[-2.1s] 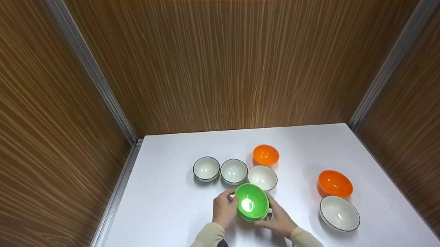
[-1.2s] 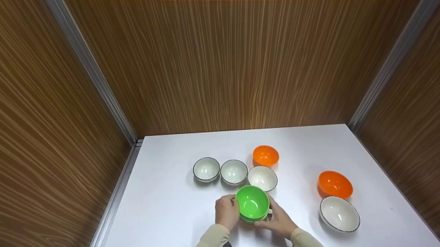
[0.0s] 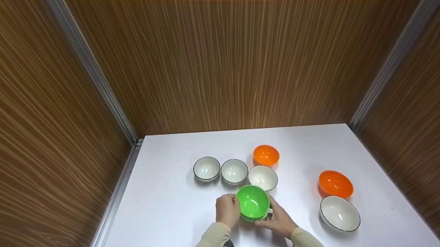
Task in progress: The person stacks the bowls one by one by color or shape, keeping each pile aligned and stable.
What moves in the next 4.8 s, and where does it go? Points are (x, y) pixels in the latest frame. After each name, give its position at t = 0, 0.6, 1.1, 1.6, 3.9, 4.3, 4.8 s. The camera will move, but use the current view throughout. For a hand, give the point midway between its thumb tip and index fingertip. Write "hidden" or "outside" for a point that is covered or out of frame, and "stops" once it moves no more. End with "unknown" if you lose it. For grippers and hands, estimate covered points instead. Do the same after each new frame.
orange plastic bowl: (335, 185) (335, 185) (335, 185) (335, 185) (336, 184) (338, 176) (320, 168)
left hand: (242, 195) (242, 194) (246, 201) (250, 202) stops
right hand: (262, 204) (262, 203) (265, 205) (292, 192) (353, 188) (355, 183) (336, 171)

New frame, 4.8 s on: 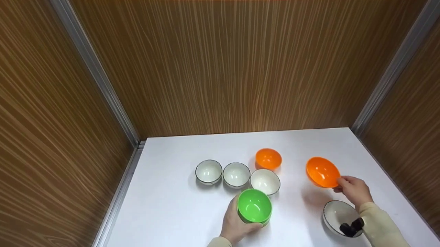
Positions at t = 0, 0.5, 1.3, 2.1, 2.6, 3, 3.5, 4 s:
orange plastic bowl: (323, 172) (298, 174) (261, 192) (256, 202) stops
right hand: (339, 176) (313, 174) (278, 187) (273, 193) (270, 193) stops

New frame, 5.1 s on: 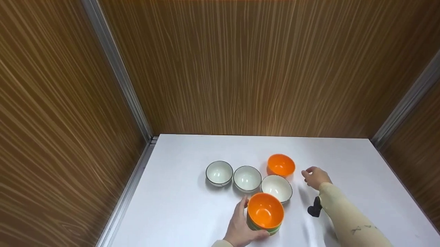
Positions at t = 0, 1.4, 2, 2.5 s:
orange plastic bowl: (281, 165) (281, 165) (284, 167) (295, 168)
right hand: (307, 171) (294, 172) (296, 176) (310, 175)

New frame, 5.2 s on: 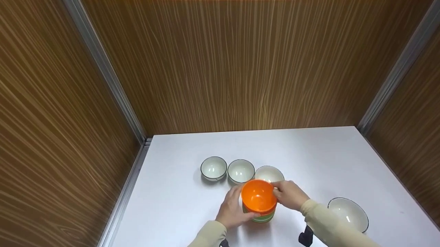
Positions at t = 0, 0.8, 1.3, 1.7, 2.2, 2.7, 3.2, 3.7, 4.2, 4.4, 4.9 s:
green plastic bowl: (261, 215) (261, 215) (261, 215) (261, 215) (261, 217) (275, 217) (283, 217) (288, 214) (299, 202) (302, 197) (305, 189)
stack of colored plastic bowls: (261, 220) (261, 220) (261, 220) (261, 220) (260, 220) (274, 220) (282, 221) (287, 217) (297, 206) (301, 199) (303, 192)
orange plastic bowl: (259, 213) (259, 213) (259, 213) (259, 213) (261, 214) (275, 214) (284, 215) (289, 211) (300, 200) (304, 194) (306, 186)
orange plastic bowl: (259, 196) (260, 198) (260, 198) (260, 198) (262, 198) (275, 198) (284, 198) (290, 196) (301, 186) (305, 180) (307, 173)
left hand: (257, 196) (258, 197) (253, 197) (241, 199) (247, 201) (260, 202) (270, 199) (277, 200) (276, 205) (270, 207) (263, 207)
right hand: (271, 188) (271, 190) (274, 187) (281, 195) (275, 201) (287, 204) (294, 210) (296, 209) (305, 200) (307, 195) (308, 187)

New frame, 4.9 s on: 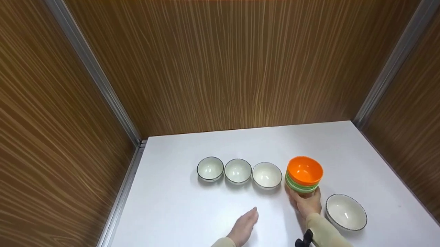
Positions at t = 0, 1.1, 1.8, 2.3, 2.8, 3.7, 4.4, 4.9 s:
green plastic bowl: (302, 187) (305, 175) stops
stack of colored plastic bowls: (301, 190) (303, 178) stops
orange plastic bowl: (303, 184) (307, 171) stops
orange plastic bowl: (305, 170) (307, 159) stops
white dark-rimmed ceramic bowl: (346, 212) (346, 212) (346, 212) (346, 212) (346, 212) (333, 210) (299, 208) (278, 208)
left hand: (261, 207) (259, 213) (252, 217) (232, 221) (223, 221) (225, 218) (237, 210) (250, 208)
right hand: (306, 185) (306, 173) (304, 186) (335, 184) (367, 194) (346, 196) (311, 196) (291, 196)

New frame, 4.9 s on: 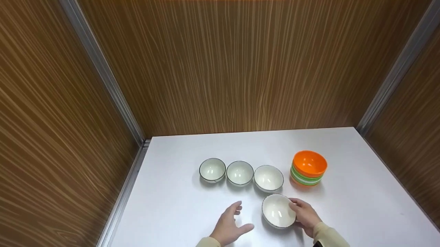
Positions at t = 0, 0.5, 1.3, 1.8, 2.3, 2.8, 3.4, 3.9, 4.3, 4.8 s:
white dark-rimmed ceramic bowl: (279, 211) (260, 212) stops
right hand: (292, 200) (273, 199) (268, 210) (269, 210) (270, 210) (275, 196) (281, 183) (281, 182) (281, 183) (285, 182)

